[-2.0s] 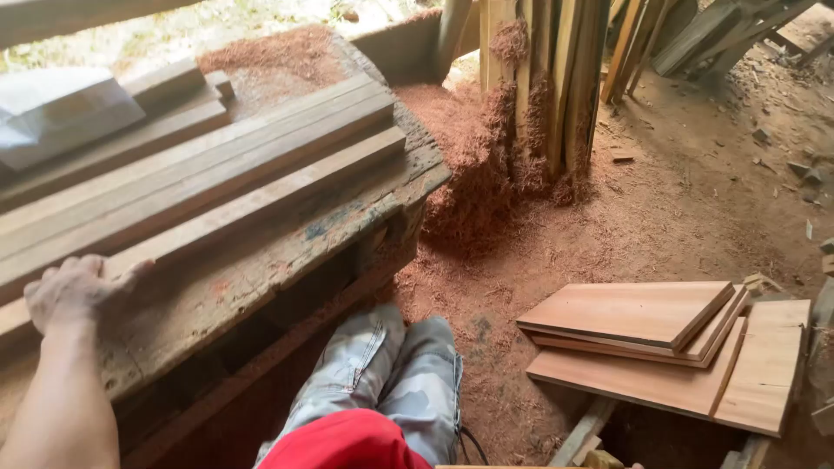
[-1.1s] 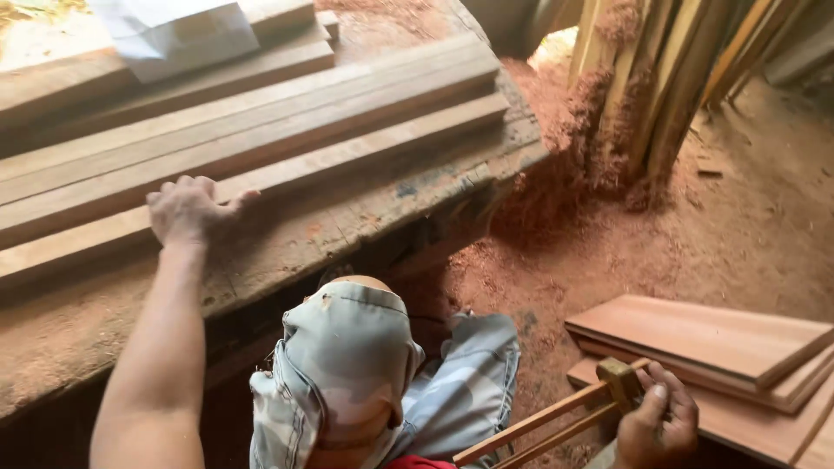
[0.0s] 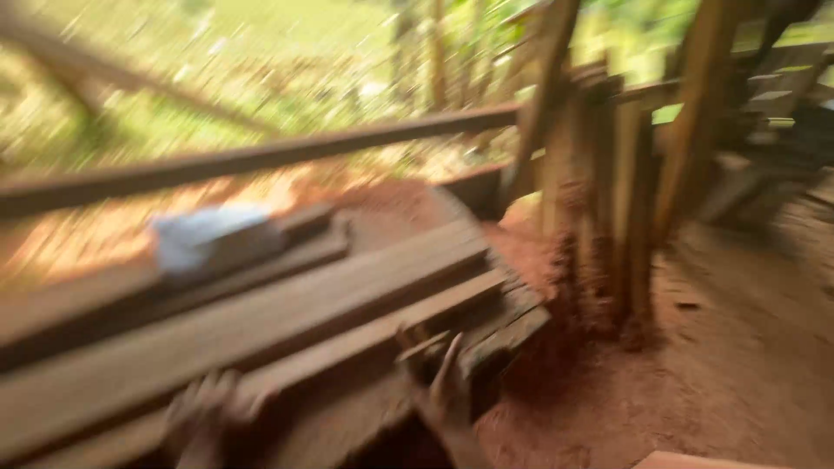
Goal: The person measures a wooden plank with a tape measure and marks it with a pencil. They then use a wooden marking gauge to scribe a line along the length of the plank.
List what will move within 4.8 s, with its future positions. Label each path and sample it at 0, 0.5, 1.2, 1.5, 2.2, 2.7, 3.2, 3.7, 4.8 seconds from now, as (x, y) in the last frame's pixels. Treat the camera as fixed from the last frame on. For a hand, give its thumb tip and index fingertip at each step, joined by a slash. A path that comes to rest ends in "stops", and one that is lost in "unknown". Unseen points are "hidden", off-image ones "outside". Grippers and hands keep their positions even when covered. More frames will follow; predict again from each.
wooden marking gauge: (424, 352) (413, 368) (424, 381) (423, 383) (427, 385) (428, 383) (425, 381) (432, 380) (461, 432)
paper sheet with furniture drawings: (215, 238) (215, 238) (177, 265) (220, 330) (235, 340) stops
left hand: (316, 374)/(274, 366) (208, 356)/(172, 364) (173, 309)/(102, 278) (230, 445)/(197, 415) (294, 395)/(277, 370) (309, 402)/(284, 371) (310, 402)/(284, 372) (310, 402)/(284, 370) (439, 435)/(445, 417)
right hand: (416, 368)/(474, 334) (396, 391)/(448, 344) (409, 408)/(456, 362) (405, 409)/(459, 364) (410, 410)/(456, 368) (412, 406)/(465, 364) (413, 406)/(458, 364) (416, 403)/(468, 363) (442, 457)/(496, 406)

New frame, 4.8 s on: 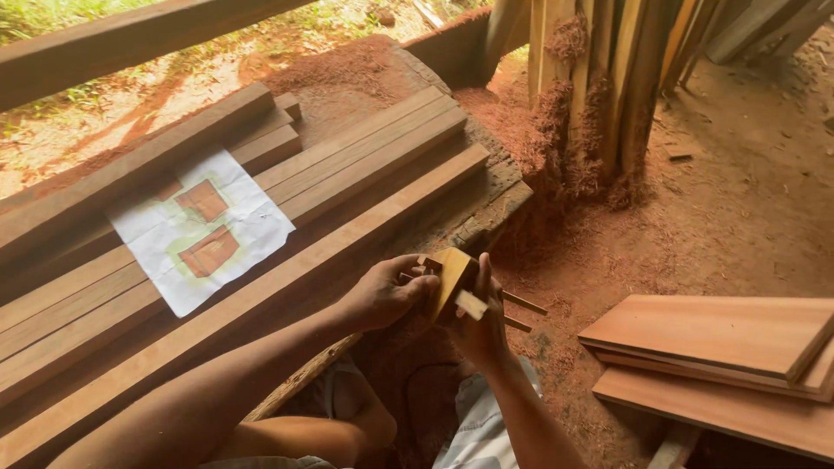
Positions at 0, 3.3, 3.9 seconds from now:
left hand: (431, 286)/(437, 271) (375, 261)/(351, 230) (345, 272)/(321, 249)

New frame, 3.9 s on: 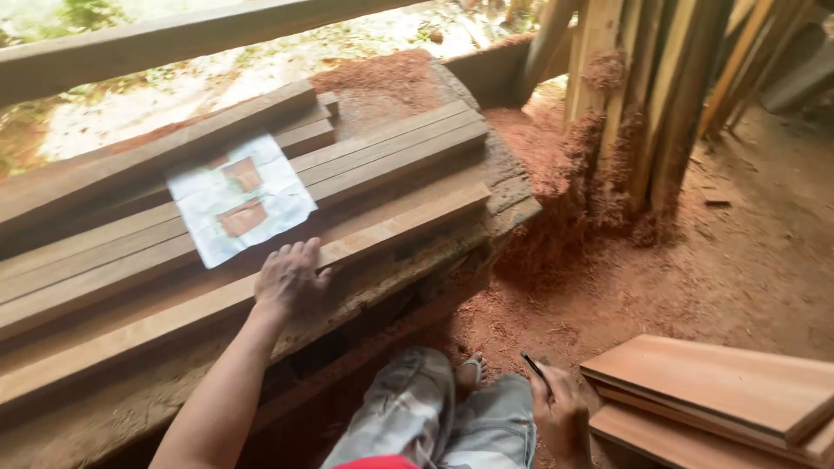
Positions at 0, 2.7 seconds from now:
long wooden plank: (241, 294) (41, 375)
silver pencil: (536, 371) (393, 311)
left hand: (329, 271)/(311, 246) outside
right hand: (538, 377)/(542, 365) (393, 324)/(389, 294)

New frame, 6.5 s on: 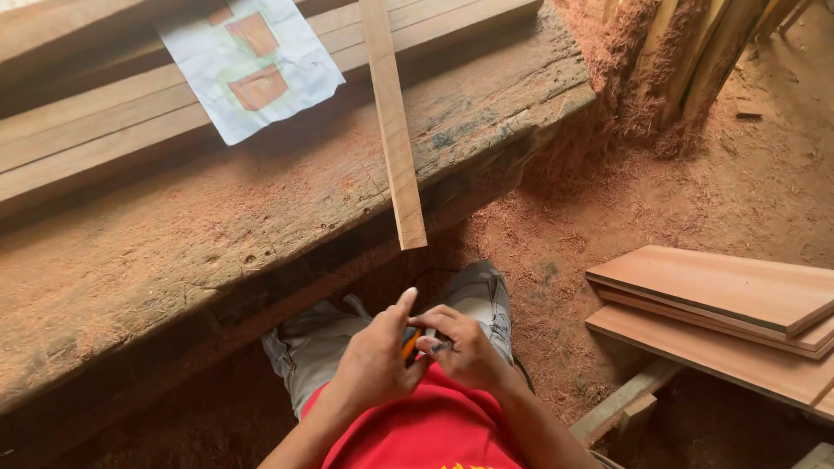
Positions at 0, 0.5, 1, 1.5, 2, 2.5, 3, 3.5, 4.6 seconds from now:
long wooden plank: (390, 111) (390, 111) (397, 95) (387, 79) (388, 76) (389, 96) (411, 106) (423, 102) (423, 102)
tape measure with yellow blade: (412, 344) (369, 336) (343, 348) (342, 348) (336, 346) (338, 346) (341, 347) (349, 342) (474, 240)
silver pencil: (439, 345) (468, 247) (432, 250) (426, 248) (426, 246) (421, 252) (454, 255) (479, 265) (725, 238)
left hand: (425, 352)/(405, 290) (397, 343)/(382, 308) (366, 344)/(347, 316) (367, 347)/(348, 321) (359, 346)/(342, 320) (362, 347)/(345, 320) (364, 345)/(346, 319) (373, 345)/(355, 317) (310, 259)/(302, 253)
right hand: (422, 337)/(416, 320) (447, 263)/(435, 260) (414, 248)/(444, 233) (406, 248)/(434, 228) (407, 240)/(428, 230) (410, 244)/(435, 223) (458, 234)/(423, 231) (486, 244)/(457, 242) (744, 212)/(716, 212)

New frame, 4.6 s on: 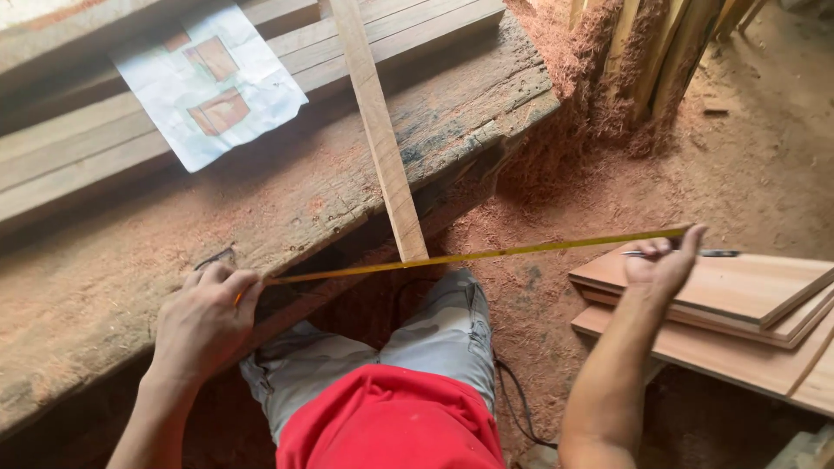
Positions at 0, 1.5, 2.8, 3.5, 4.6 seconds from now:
long wooden plank: (378, 128) (382, 115) (366, 155) stops
tape measure with yellow blade: (437, 261) (465, 211) (440, 244) (430, 247) (426, 248)
silver pencil: (684, 253) (433, 260) (469, 247) stops
left hand: (264, 286)/(256, 279) (373, 249)/(371, 250) (389, 265)/(388, 258) stops
right hand: (701, 227)/(675, 227) (421, 263)/(405, 267) (440, 247)/(435, 246) stops

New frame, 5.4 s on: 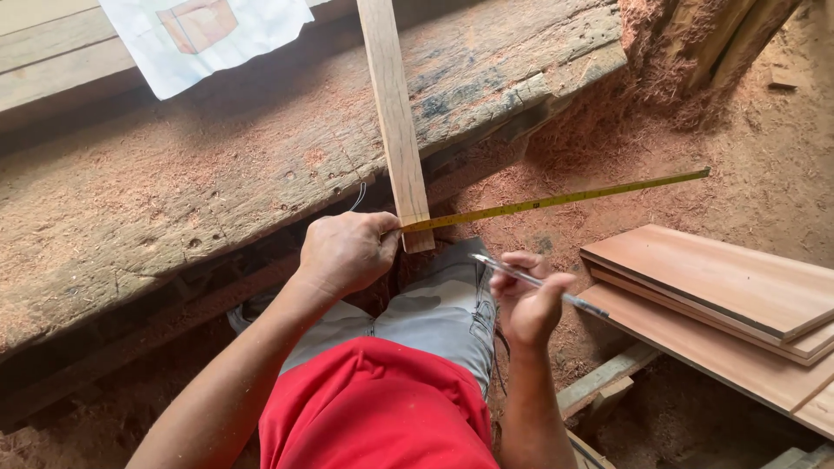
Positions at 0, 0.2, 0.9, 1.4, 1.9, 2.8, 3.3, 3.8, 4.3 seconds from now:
silver pencil: (541, 285) (503, 288) (475, 274) (474, 271) (474, 273) (471, 272) (464, 273) stops
right hand: (569, 278)/(509, 261) (472, 269)/(470, 257) (441, 247)/(446, 241) (439, 245)/(444, 239) (438, 244)/(443, 239) (436, 245)/(440, 240) (430, 249)/(434, 238) stops

